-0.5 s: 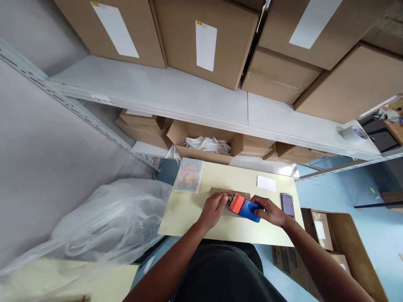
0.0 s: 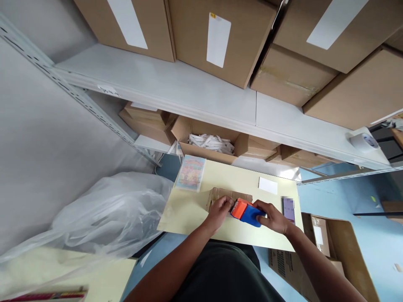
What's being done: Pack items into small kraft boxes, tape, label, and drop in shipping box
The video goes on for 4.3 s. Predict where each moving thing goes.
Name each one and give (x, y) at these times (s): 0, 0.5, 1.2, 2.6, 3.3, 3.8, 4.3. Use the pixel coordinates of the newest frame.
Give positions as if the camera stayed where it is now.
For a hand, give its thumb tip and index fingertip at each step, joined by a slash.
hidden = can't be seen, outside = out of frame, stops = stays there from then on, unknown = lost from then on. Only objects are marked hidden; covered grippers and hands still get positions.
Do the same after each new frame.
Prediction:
small kraft cardboard box: (228, 200) (228, 200) (228, 200) (228, 200) (229, 200) (234, 204) (236, 203)
orange and blue tape dispenser: (247, 213) (245, 212) (241, 211) (231, 206) (234, 206) (270, 213) (270, 214)
left hand: (235, 199)/(232, 207) (232, 197)/(229, 206) (215, 197)/(216, 205) (208, 202)/(207, 192) (226, 213)/(221, 186) (224, 213)/(225, 190) (244, 222)/(252, 199)
right hand: (259, 218)/(255, 214) (256, 217)/(252, 212) (247, 213)/(248, 211) (231, 205)/(237, 204) (233, 212)/(234, 204) (269, 219)/(275, 216) (272, 220)/(276, 215)

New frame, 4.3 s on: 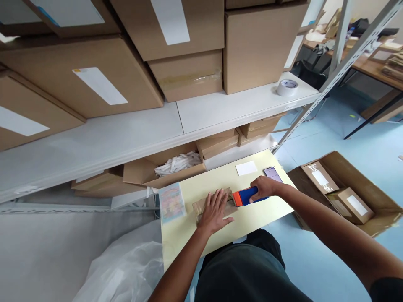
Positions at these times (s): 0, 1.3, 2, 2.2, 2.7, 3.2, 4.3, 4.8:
small kraft cardboard box: (214, 207) (219, 205) (218, 206) (218, 205) (215, 206) (211, 212) (221, 216) (219, 207)
orange and blue tape dispenser: (249, 196) (252, 195) (254, 189) stops
left hand: (233, 217)/(229, 193) (230, 214)/(230, 195) (238, 216)/(239, 200) (236, 212)/(237, 196) (213, 210)/(205, 194) (196, 214)/(198, 207) (204, 229)/(204, 224) (209, 222)/(208, 217)
right hand: (249, 202)/(255, 194) (246, 196)/(255, 191) (255, 197)/(253, 191) (247, 199)/(246, 189) (232, 208)/(231, 198) (228, 198)/(228, 193) (244, 204)/(244, 207) (239, 195)/(238, 198)

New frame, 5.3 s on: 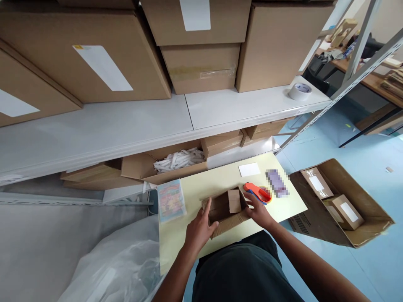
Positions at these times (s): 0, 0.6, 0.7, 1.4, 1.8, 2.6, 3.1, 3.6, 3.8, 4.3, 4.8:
colorful flat packet in clear plastic: (171, 200) (171, 200) (171, 200) (171, 200) (172, 199) (183, 219) (181, 217) (171, 211) (226, 202) (232, 200) (228, 201)
left hand: (214, 221)/(210, 203) (217, 222)/(205, 196) (217, 222)/(205, 197) (168, 207)/(157, 207) (170, 206)/(162, 203) (173, 231)/(181, 214) (182, 232)/(182, 217) (174, 216)/(173, 214) (213, 220)/(215, 209) (224, 208)/(224, 203) (224, 209)/(228, 204)
right hand: (246, 208)/(241, 194) (236, 209)/(232, 205) (232, 214)/(232, 212) (241, 216)/(232, 200) (233, 211)/(226, 193) (235, 215)/(229, 197) (235, 217)/(228, 197) (237, 214)/(235, 189) (241, 211)/(242, 187) (247, 208)/(249, 188) (245, 209)/(251, 187)

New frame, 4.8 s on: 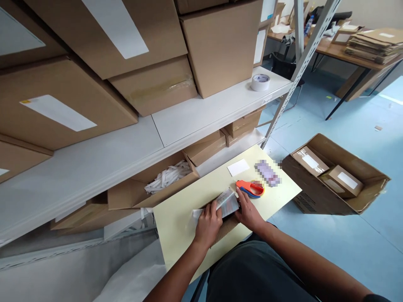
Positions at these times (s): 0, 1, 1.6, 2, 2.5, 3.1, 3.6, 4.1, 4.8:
small kraft cardboard box: (220, 218) (220, 226) (219, 221) (216, 219) (217, 215) (221, 210) (211, 214) (214, 215) (214, 215)
orange and blue tape dispenser: (251, 189) (251, 189) (251, 189) (251, 189) (251, 189) (246, 186) (225, 216) (227, 211) (229, 208)
left hand: (216, 215)/(220, 209) (223, 221)/(225, 208) (225, 218)/(222, 212) (215, 220)/(222, 210) (209, 225)/(209, 216) (206, 217)/(207, 211) (201, 217)/(209, 214) (185, 230)/(191, 227) (197, 222)/(198, 217)
right hand: (237, 210)/(237, 187) (234, 219)/(231, 217) (234, 214)/(233, 213) (235, 233)/(232, 219) (234, 209)/(230, 194) (251, 193)/(250, 192) (238, 221)/(231, 215) (231, 210)/(233, 207) (229, 208)/(233, 203)

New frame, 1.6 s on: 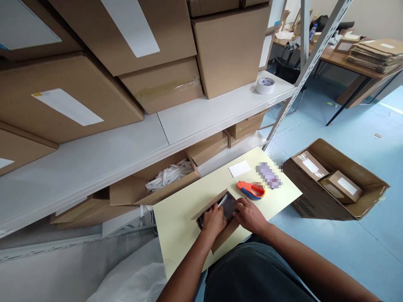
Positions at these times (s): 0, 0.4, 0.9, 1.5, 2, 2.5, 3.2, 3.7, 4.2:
small kraft cardboard box: (219, 220) (216, 218) (217, 214) (222, 209) (212, 212) (215, 213) (215, 213) (218, 212) (219, 214)
orange and blue tape dispenser: (251, 190) (251, 190) (251, 190) (247, 186) (227, 214) (229, 210) (230, 207) stops
left hand: (226, 217)/(222, 211) (216, 219)/(223, 208) (210, 224)/(210, 215) (207, 215)/(207, 209) (203, 214)/(211, 212) (186, 228)/(192, 225) (198, 220)/(198, 216) (209, 219)/(202, 205) (213, 225)/(203, 207)
right hand: (235, 213)/(233, 212) (236, 232)/(233, 218) (235, 209)/(231, 193) (251, 193)/(251, 192) (239, 220)/(232, 214) (232, 209)/(234, 205) (230, 206)/(234, 202) stops

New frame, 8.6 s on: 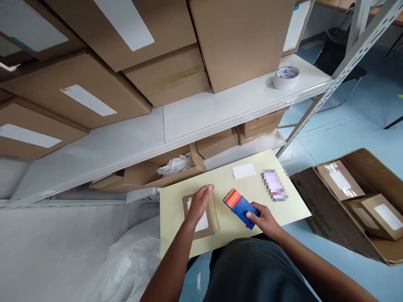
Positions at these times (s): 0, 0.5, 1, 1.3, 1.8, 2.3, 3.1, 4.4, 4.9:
small kraft cardboard box: (201, 215) (201, 215) (201, 215) (201, 215) (202, 216) (198, 220) (197, 205) (201, 201) (202, 198)
orange and blue tape dispenser: (242, 208) (239, 217) (228, 207) (226, 210) (225, 208) (226, 210) (223, 203) (234, 225) (236, 229)
left hand: (209, 188)/(213, 189) (212, 190)/(211, 198) (209, 186)/(207, 187) (208, 190)/(206, 187) (211, 187)/(212, 188) (207, 190)/(206, 195) (212, 221)/(217, 213) (219, 209)/(217, 208) (220, 203)/(218, 203)
right hand: (245, 213)/(248, 216) (240, 217)/(246, 221) (230, 199)/(230, 207) (229, 199)/(227, 207) (228, 198)/(226, 204) (231, 198)/(225, 203) (228, 192)/(222, 196) (238, 210)/(232, 214) (239, 216)/(233, 222)

